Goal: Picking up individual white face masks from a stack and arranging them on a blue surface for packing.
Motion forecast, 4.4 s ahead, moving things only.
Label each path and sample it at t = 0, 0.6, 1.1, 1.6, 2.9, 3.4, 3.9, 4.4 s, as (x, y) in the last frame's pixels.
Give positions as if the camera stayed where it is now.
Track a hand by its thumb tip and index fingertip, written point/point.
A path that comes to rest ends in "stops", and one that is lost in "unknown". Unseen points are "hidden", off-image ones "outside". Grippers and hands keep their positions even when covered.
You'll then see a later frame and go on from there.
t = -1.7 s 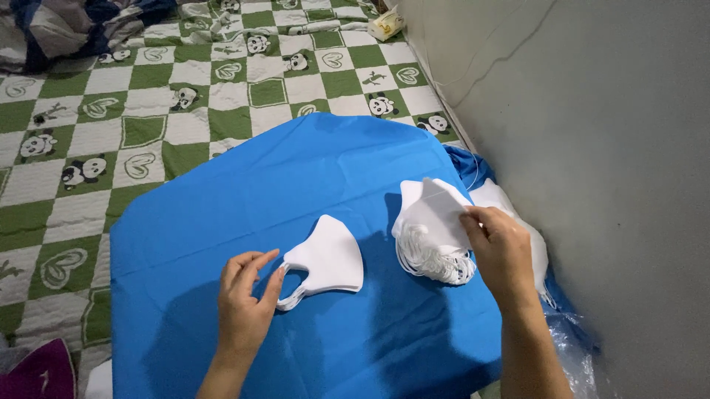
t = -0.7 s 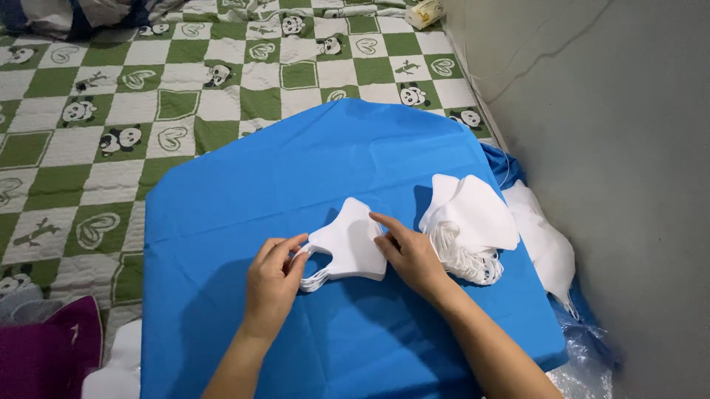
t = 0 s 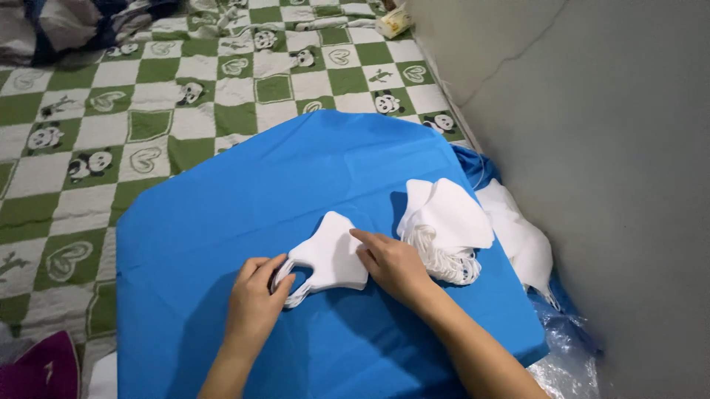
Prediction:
white face mask: (455, 216) (448, 214) (447, 214) (448, 212) (372, 263) (338, 247) (330, 255) (330, 253)
left hand: (290, 277)/(284, 255) (284, 269)/(276, 250) (282, 268)/(276, 251) (283, 269)/(277, 251) (312, 305)/(304, 240) (285, 271)/(284, 247) (283, 272)/(282, 250) (290, 279)/(284, 256)
right hand: (362, 251)/(352, 230) (454, 225)/(470, 202) (453, 225)/(469, 204) (453, 225)/(467, 203) (400, 262)/(384, 237) (369, 242)/(364, 212) (361, 252)/(353, 229) (360, 256)/(352, 237)

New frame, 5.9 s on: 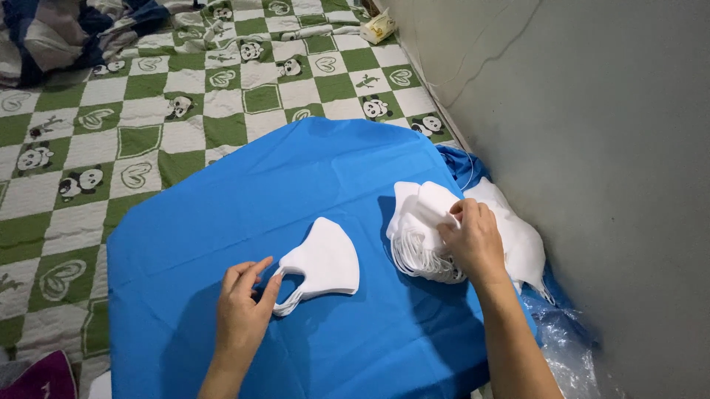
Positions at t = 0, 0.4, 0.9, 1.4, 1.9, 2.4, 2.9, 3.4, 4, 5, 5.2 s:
white face mask: (437, 211) (440, 214) (339, 287) (322, 258) (325, 259) (327, 258) (327, 258) (327, 258) (327, 258) hidden hidden
white face mask: hidden hidden (444, 217) (444, 217) (444, 217) (444, 217) (437, 214) (438, 213) (413, 236) (323, 261) (323, 259)
left hand: (276, 278)/(269, 258) (277, 279)/(271, 257) (304, 305)/(288, 252) (275, 279)/(273, 258) (289, 288)/(279, 262) (282, 278)/(273, 257) (277, 276)/(270, 256) (277, 277)/(271, 256) (279, 277)/(277, 255) (282, 286)/(275, 262) (283, 285)/(277, 264)
right hand: (445, 227)/(455, 215) (455, 217)/(456, 222) (374, 275)/(361, 276) (350, 256)/(343, 225) (352, 257)/(343, 237) (386, 244)/(382, 217) (448, 226)/(462, 204) (447, 225)/(462, 200) (439, 233)/(439, 228) (350, 256)/(340, 247) (350, 258)/(340, 248)

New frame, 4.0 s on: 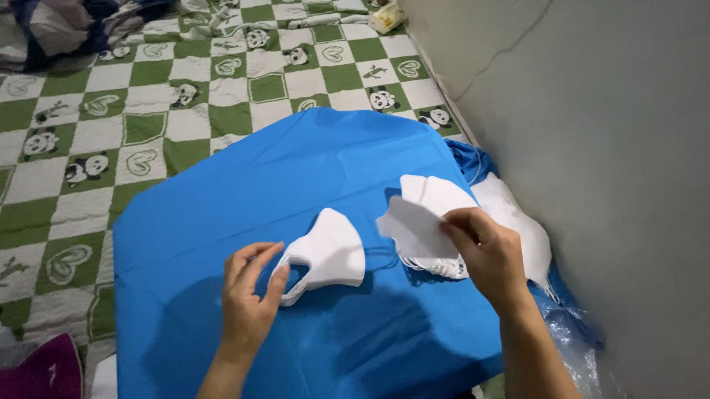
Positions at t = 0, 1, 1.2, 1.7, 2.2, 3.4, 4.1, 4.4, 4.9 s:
white face mask: (419, 229) (327, 252) (328, 251) (331, 252) (331, 252) hidden hidden hidden hidden
white face mask: (413, 187) (413, 187) (413, 187) (421, 207) (409, 193) (324, 249) (328, 251) stops
left hand: (283, 267)/(282, 245) (286, 276)/(279, 252) (287, 275)/(281, 254) (283, 268)/(274, 253) (281, 267)/(273, 251) (278, 266)/(280, 255) (290, 280)/(279, 258) (284, 278)/(280, 259) (281, 267)/(270, 250)
right hand: (446, 227)/(446, 222) (355, 249)/(345, 239) (355, 251)/(345, 239) (417, 184)/(421, 173) (411, 164)/(406, 156) (353, 233)/(356, 197) (351, 241)/(343, 226) (352, 240)/(344, 229) (448, 223)/(466, 201)

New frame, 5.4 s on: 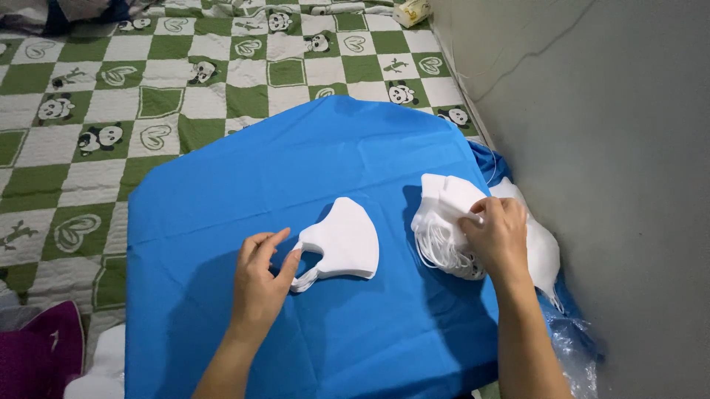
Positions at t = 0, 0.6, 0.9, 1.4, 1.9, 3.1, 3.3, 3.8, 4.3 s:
white face mask: (457, 206) (346, 250) (338, 237) (341, 239) stops
left hand: (295, 254)/(287, 229) (321, 283)/(310, 228) (296, 258)/(285, 222) (302, 262)/(295, 238) (301, 260)/(293, 241) (295, 254)/(286, 233) stops
right hand: (466, 221)/(473, 213) (391, 252)/(369, 233) (382, 237)/(371, 216) (375, 241)/(363, 224) (374, 242)/(361, 226) (461, 222)/(479, 200) (462, 222)/(478, 199) (461, 221)/(484, 198) (488, 212)/(485, 209)

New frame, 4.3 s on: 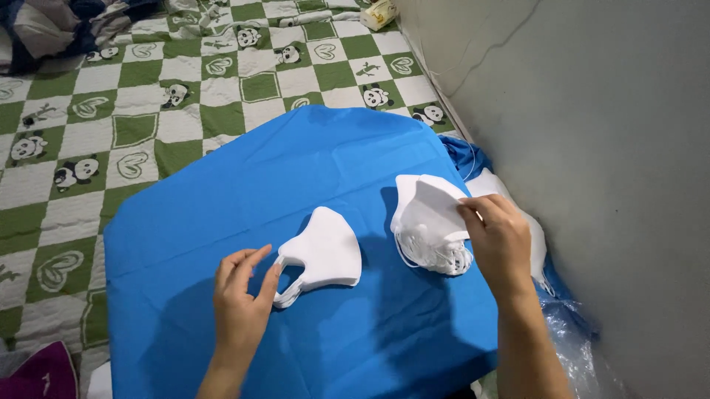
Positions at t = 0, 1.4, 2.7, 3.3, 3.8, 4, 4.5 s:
white face mask: (437, 212) (325, 250) (329, 249) hidden hidden hidden hidden
white face mask: hidden (444, 210) (438, 213) (330, 252) stops
left hand: (277, 269)/(268, 246) (282, 276)/(276, 257) (276, 268)/(266, 247) (290, 282)/(279, 246) (275, 277)/(271, 251) (275, 277)/(273, 251) (284, 277)/(274, 252)
right hand: (463, 207)/(460, 205) (350, 243)/(340, 234) (457, 208)/(458, 206) (367, 249)/(356, 216) (353, 243)/(342, 219) (351, 243)/(340, 224) (355, 245)/(343, 233)

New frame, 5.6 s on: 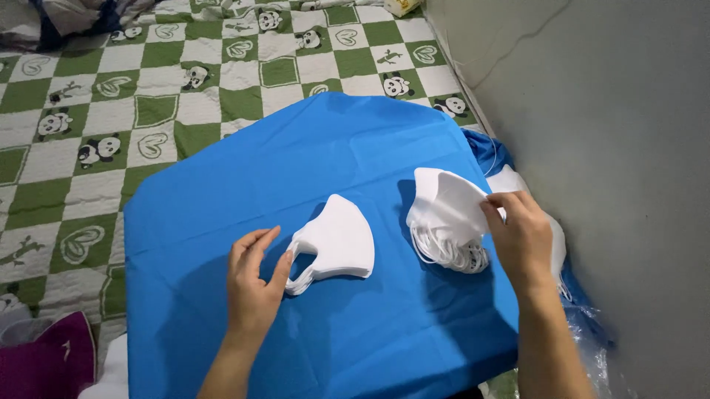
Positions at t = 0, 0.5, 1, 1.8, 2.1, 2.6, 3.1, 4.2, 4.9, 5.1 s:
white face mask: (457, 204) (344, 249) (339, 232) (340, 235) (342, 233) (342, 233) (342, 233) hidden hidden hidden
white face mask: hidden (452, 202) (452, 202) (452, 202) (452, 202) (440, 198) (431, 208) (336, 234) stops
left hand: (288, 255)/(278, 229) (317, 287)/(301, 233) (290, 258)/(289, 235) (289, 263)/(290, 240) (296, 258)/(283, 232) (292, 256)/(282, 230) (299, 260)/(289, 227) (297, 260)/(289, 232) (289, 253)/(281, 228) (289, 253)/(280, 227)
right hand: (487, 204)/(488, 202) (388, 242)/(375, 225) (372, 230)/(362, 205) (369, 237)/(353, 224) (416, 216)/(409, 190) (454, 209)/(465, 179) (463, 204)/(458, 197) (368, 235)/(356, 219) (453, 201)/(459, 177) (461, 206)/(472, 179)

